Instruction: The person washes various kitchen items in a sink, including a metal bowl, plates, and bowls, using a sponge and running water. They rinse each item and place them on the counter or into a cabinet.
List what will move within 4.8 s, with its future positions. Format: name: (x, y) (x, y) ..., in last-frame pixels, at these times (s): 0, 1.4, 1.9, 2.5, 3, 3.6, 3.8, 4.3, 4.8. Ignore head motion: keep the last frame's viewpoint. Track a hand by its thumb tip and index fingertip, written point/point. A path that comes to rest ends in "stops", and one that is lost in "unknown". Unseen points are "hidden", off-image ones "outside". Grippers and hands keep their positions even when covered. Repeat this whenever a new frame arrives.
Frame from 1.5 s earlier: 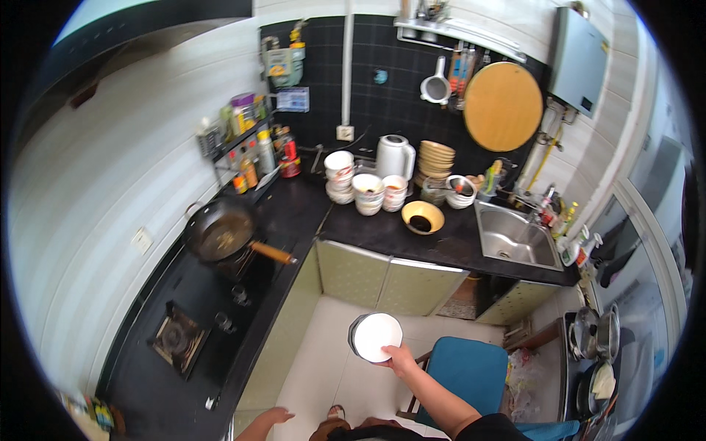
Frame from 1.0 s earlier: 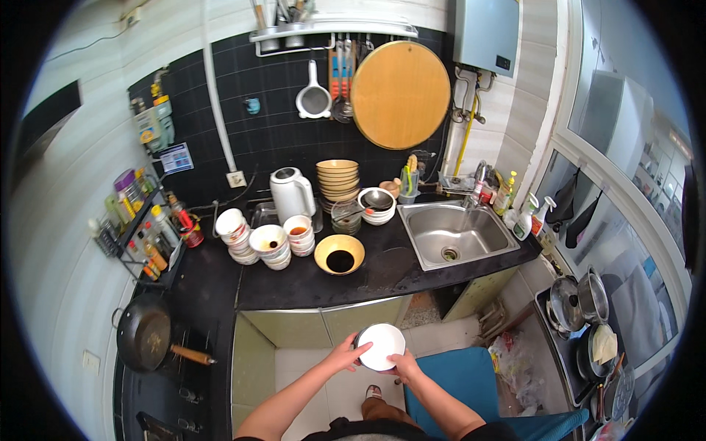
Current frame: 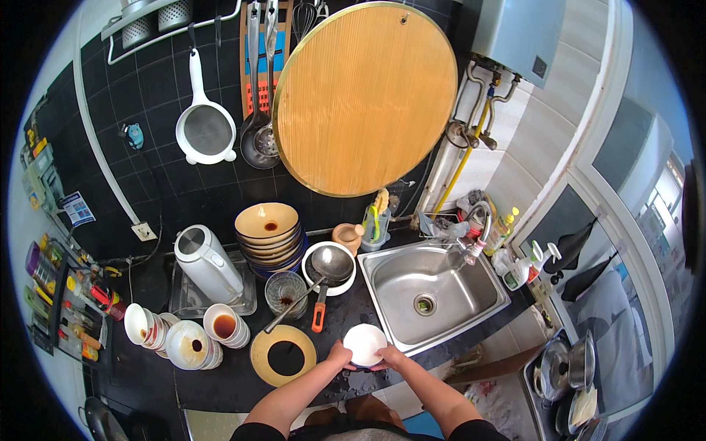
white floral bowl: (364, 344) (438, 293) (431, 288) (432, 292) (445, 286) (438, 290) stops
left hand: (347, 353)/(345, 341) (437, 297)/(423, 286) (431, 292)/(414, 283) (428, 292)/(416, 281) (440, 284)/(432, 287) (431, 289)/(424, 285) (439, 296)/(433, 288) (435, 290)/(432, 287) (448, 303)/(444, 284)
right hand: (372, 353)/(372, 344) (443, 299)/(440, 299) (437, 290)/(438, 283) (437, 287)/(435, 286) (458, 283)/(458, 275) (447, 293)/(446, 294) (443, 294)/(445, 295) (442, 283)/(441, 280) (446, 289)/(440, 286)

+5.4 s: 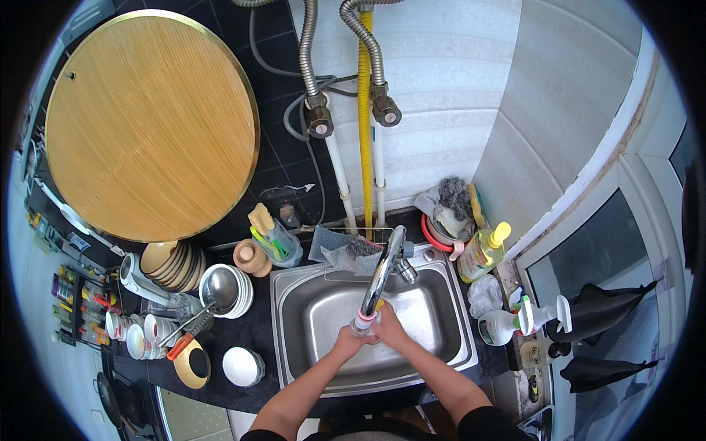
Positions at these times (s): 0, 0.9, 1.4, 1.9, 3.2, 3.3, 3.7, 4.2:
white floral bowl: (367, 326) (368, 325) (365, 317) (347, 331) (259, 330) (252, 333) stops
white floral bowl: (242, 366) (242, 366) (242, 366) (242, 366) (246, 370) (243, 371) (281, 357) (372, 326)
left hand: (373, 337)/(371, 328) (346, 319)/(357, 314) (345, 321)/(358, 324) (306, 351)/(311, 350) (235, 375)/(234, 378) (231, 374)/(230, 378) (263, 358)/(260, 361) (361, 335)/(353, 323)
right hand: (368, 318)/(375, 299) (388, 322)/(383, 317) (377, 309)/(375, 303) (366, 322)/(361, 320) (274, 351)/(265, 347) (268, 353)/(254, 345) (301, 359)/(304, 350) (378, 329)/(388, 320)

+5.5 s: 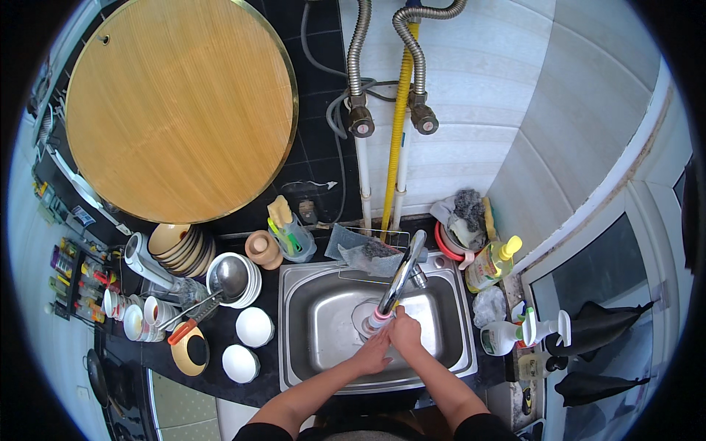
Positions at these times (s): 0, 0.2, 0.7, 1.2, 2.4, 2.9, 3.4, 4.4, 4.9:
white floral bowl: (373, 321) (380, 323) (373, 326) (374, 326) (367, 315) (375, 319) (388, 322) (325, 336) (265, 325)
left hand: (378, 355)/(384, 328) (362, 335)/(371, 320) (377, 337)/(377, 326) (363, 326)/(367, 318) (353, 321)/(349, 319) (360, 327)/(355, 318) (375, 330)/(376, 324) (280, 356)/(282, 345) (234, 368)/(230, 365)
right hand: (397, 320)/(400, 313) (400, 322)/(405, 317) (375, 315)/(382, 303) (388, 313)/(380, 313) (381, 312)/(381, 307) (371, 345)/(366, 339) (406, 330)/(410, 324) (359, 337)/(341, 321) (286, 318)/(290, 315)

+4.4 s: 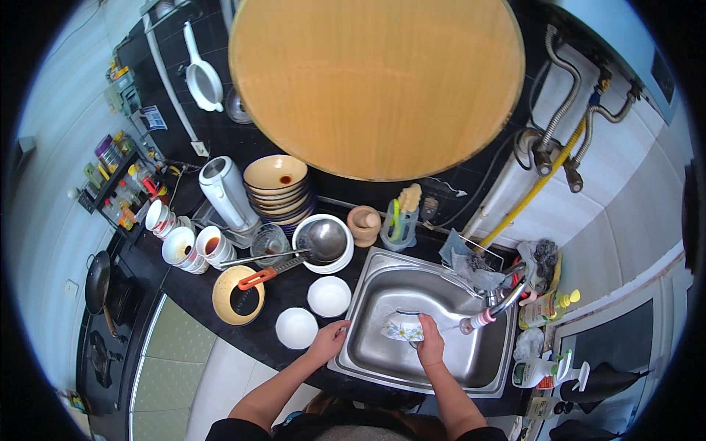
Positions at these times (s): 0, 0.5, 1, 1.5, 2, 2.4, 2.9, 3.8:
white floral bowl: (404, 326) (343, 300) (336, 295) (326, 296) stops
white floral bowl: (297, 327) (297, 327) (304, 328) (351, 340) (446, 335) (436, 320) (446, 319) (443, 330)
left hand: (342, 333)/(348, 323) (281, 331)/(276, 327) (295, 338)/(292, 338) (333, 346)/(332, 345) (435, 337)/(428, 322) (424, 329)/(417, 308) (435, 347)/(444, 322) (429, 346)/(438, 333)
right hand: (426, 336)/(421, 316) (366, 298)/(368, 296) (354, 300)/(366, 294) (368, 334)/(374, 338) (443, 342)/(449, 341) (430, 328)/(432, 329) (455, 330)/(459, 324) (456, 336)/(459, 330)

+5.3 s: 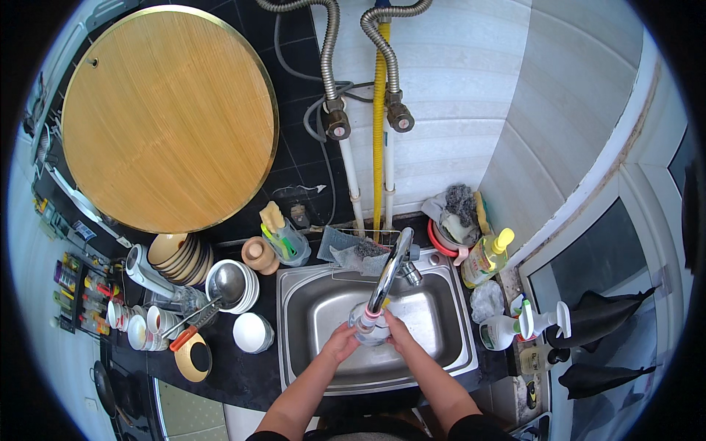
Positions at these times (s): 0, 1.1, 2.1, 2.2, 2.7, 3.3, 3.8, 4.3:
white floral bowl: (370, 324) (361, 326) (366, 315) (369, 316) (370, 327) (288, 333) (262, 328) (274, 328)
left hand: (355, 324)/(361, 318) (344, 323)/(351, 329) (357, 331)/(365, 325) (359, 332)/(366, 325) (354, 325)/(354, 336) (242, 347)/(253, 349) (259, 339)/(258, 333) (262, 340)/(263, 329)
right hand: (382, 311)/(378, 317) (368, 328)/(367, 318) (391, 321)/(395, 313) (391, 322)/(395, 315) (385, 335)/(384, 338) (305, 339)/(302, 334) (273, 331)/(279, 310) (283, 338)/(288, 331)

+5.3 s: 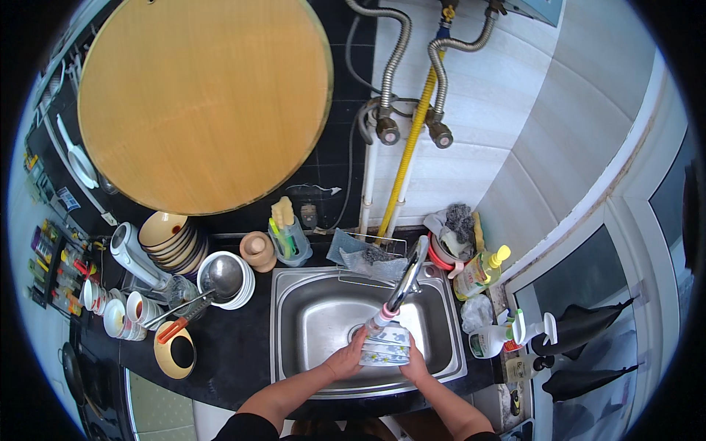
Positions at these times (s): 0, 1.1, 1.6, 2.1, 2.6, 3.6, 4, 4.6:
white floral bowl: (387, 335) (362, 309) (339, 319) (339, 318) (339, 316) (256, 313) hidden hidden
white floral bowl: (386, 346) (362, 317) (339, 332) (333, 339) (326, 339) (255, 336) hidden hidden
white floral bowl: (385, 358) (361, 332) (342, 345) (334, 353) (328, 354) (269, 346) (123, 360) hidden
left hand: (363, 363)/(363, 328) (345, 335)/(343, 306) (319, 351)/(314, 318) (296, 343)/(300, 322) (291, 337)/(286, 324) (232, 355)/(211, 324) (115, 383)/(93, 357) unknown
right hand: (397, 357)/(408, 331) (373, 335)/(379, 320) (353, 345)/(360, 322) (347, 337)/(359, 313) (352, 329)/(356, 315) (282, 335)/(283, 311) (138, 359)/(133, 334) outside

